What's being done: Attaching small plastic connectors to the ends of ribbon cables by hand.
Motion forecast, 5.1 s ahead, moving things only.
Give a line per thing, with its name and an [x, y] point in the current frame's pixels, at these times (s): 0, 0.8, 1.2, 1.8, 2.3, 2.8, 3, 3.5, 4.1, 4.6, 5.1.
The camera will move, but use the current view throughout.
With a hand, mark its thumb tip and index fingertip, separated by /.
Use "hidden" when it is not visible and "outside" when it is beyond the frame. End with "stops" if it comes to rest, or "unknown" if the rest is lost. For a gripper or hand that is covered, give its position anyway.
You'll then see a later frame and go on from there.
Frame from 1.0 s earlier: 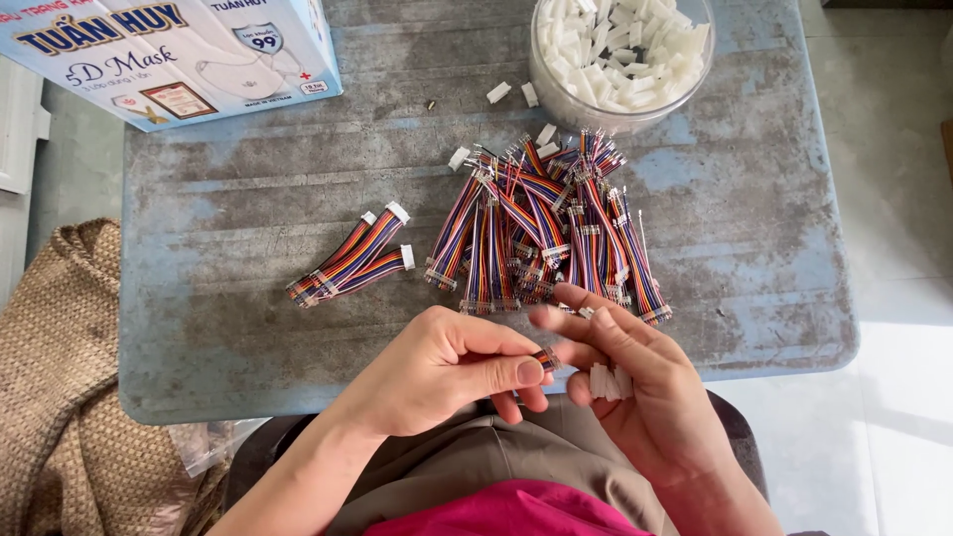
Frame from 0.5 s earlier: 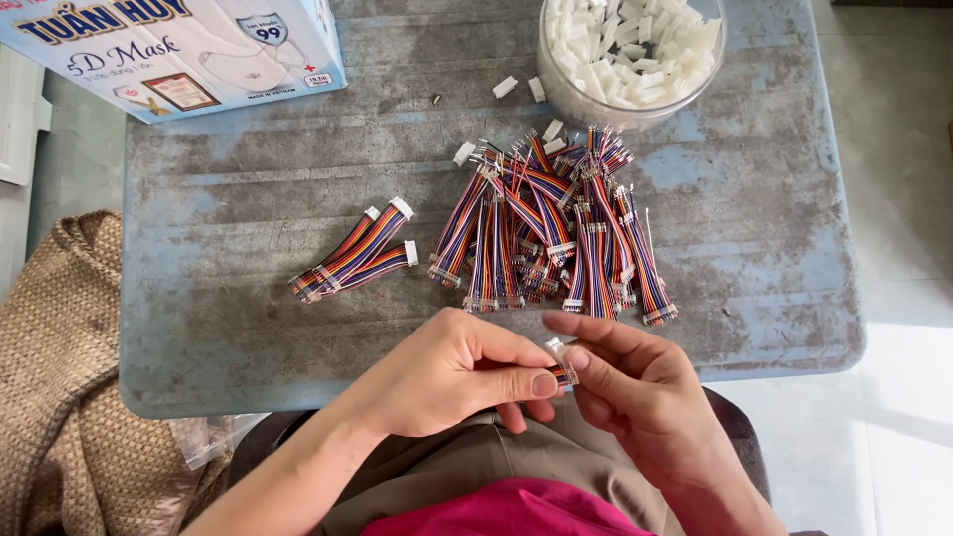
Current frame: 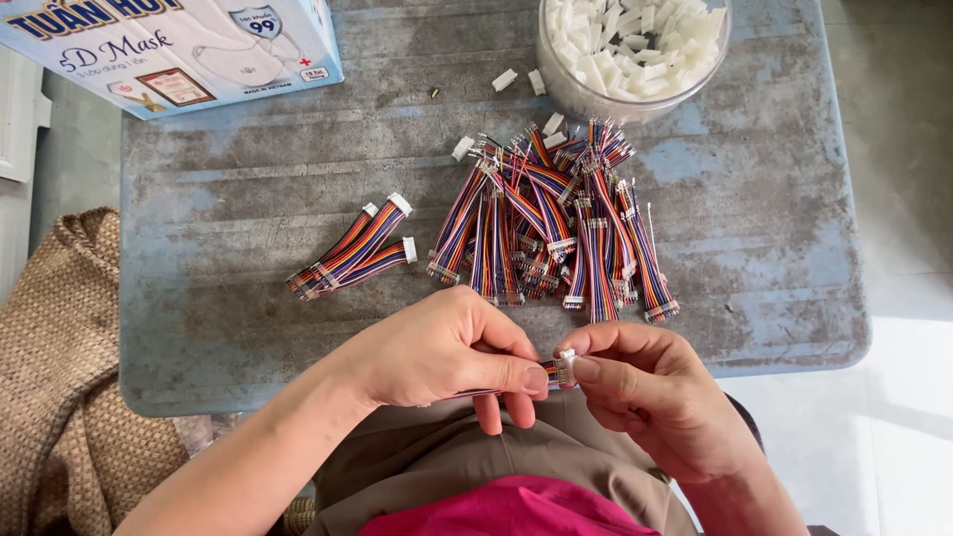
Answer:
multicolored ribbon cable: [506, 384] [537, 360] [536, 356] [545, 350] [542, 339] [537, 339] [535, 332] [533, 327] [532, 322] [454, 283] [374, 243]
small white plastic connector: [567, 362] [568, 358] [567, 356] [566, 344] [562, 336] [554, 336] [549, 331] [546, 324] [544, 320] [486, 277] [429, 235]
multicolored ribbon cable: [600, 271] [600, 271] [600, 271] [600, 271] [600, 271] [600, 271] [600, 271] [600, 271] [600, 271] [600, 271] [597, 318]
left hand: [549, 386]/[541, 405] [548, 367]/[531, 386] [547, 367]/[520, 387] [546, 356]/[516, 380] [545, 354]/[529, 379] [536, 346]/[481, 352] [532, 341]/[476, 357] [537, 345]/[506, 355] [528, 331]/[514, 348] [446, 263]/[443, 230] [590, 314]/[599, 329]
right hand: [581, 369]/[566, 359] [575, 370]/[568, 356] [575, 369]/[570, 356] [565, 362]/[564, 345] [567, 351]/[562, 340] [554, 353]/[554, 338] [544, 345]/[546, 338] [549, 340]/[544, 327] [547, 334]/[542, 326] [595, 313]/[631, 302] [619, 318]/[597, 329]

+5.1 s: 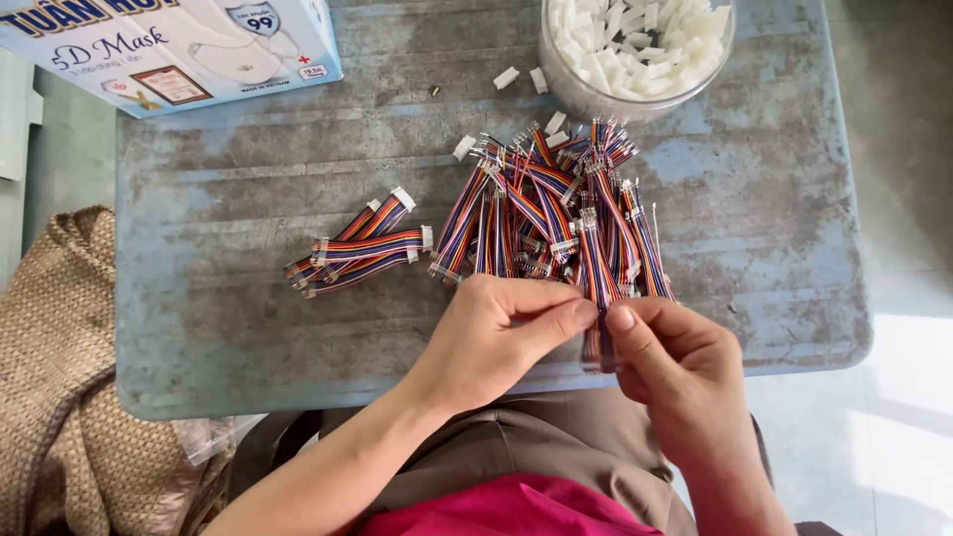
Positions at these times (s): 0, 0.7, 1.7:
multicolored ribbon cable: [599, 320] [554, 350] [550, 315]
left hand: [592, 317]/[600, 331] [586, 318]/[608, 322] [559, 328]/[564, 350]
right hand: [620, 319]/[598, 330] [623, 331]/[599, 323] [611, 341]/[592, 267]

